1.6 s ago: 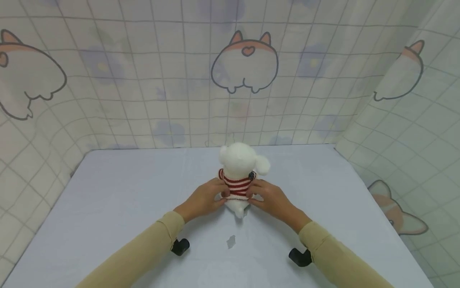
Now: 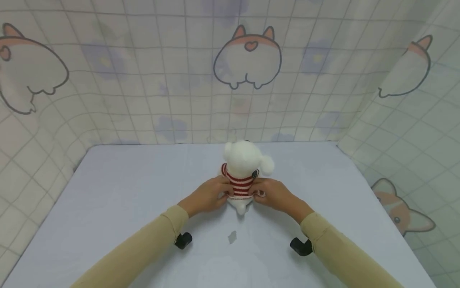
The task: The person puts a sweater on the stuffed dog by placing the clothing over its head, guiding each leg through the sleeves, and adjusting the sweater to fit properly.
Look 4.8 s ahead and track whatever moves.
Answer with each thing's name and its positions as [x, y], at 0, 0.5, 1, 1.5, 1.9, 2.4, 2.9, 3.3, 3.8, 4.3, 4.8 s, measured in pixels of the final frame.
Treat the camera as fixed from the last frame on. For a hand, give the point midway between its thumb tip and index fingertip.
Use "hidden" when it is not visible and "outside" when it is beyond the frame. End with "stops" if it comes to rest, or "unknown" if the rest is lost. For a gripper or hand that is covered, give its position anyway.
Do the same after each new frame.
red and white striped sweater: [241, 186] [240, 190] [241, 185] [241, 183] [240, 177] [240, 177] [240, 178] [240, 178] [238, 174] [234, 174] [227, 176]
left hand: [229, 194] [226, 196] [232, 194] [232, 195] [225, 182] [227, 176] [232, 178] [234, 174] [240, 169] [234, 168] [228, 166]
right hand: [251, 194] [250, 199] [247, 195] [248, 195] [254, 185] [254, 179] [248, 180] [250, 178] [247, 181] [261, 174] [257, 164]

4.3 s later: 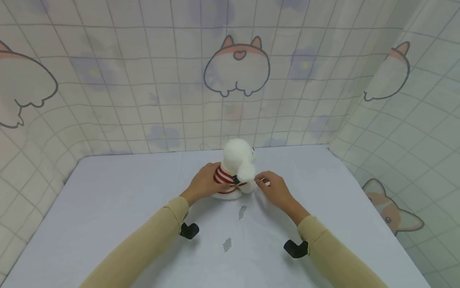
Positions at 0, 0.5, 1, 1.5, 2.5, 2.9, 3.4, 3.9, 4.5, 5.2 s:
white stuffed dog: [236, 169] [233, 172] [231, 171] [225, 166] [227, 159] stops
red and white striped sweater: [227, 180] [220, 182] [227, 185] [227, 179] [229, 171] [225, 172] [224, 174] [225, 171] [224, 175] [226, 171]
left hand: [227, 174] [221, 172] [219, 170] [227, 168] [221, 163] [215, 166] [214, 168] [214, 167] [212, 168] [218, 168]
right hand: [254, 178] [250, 169] [239, 164] [232, 160] [236, 170] [236, 172] [235, 169] [234, 171] [234, 172] [230, 175]

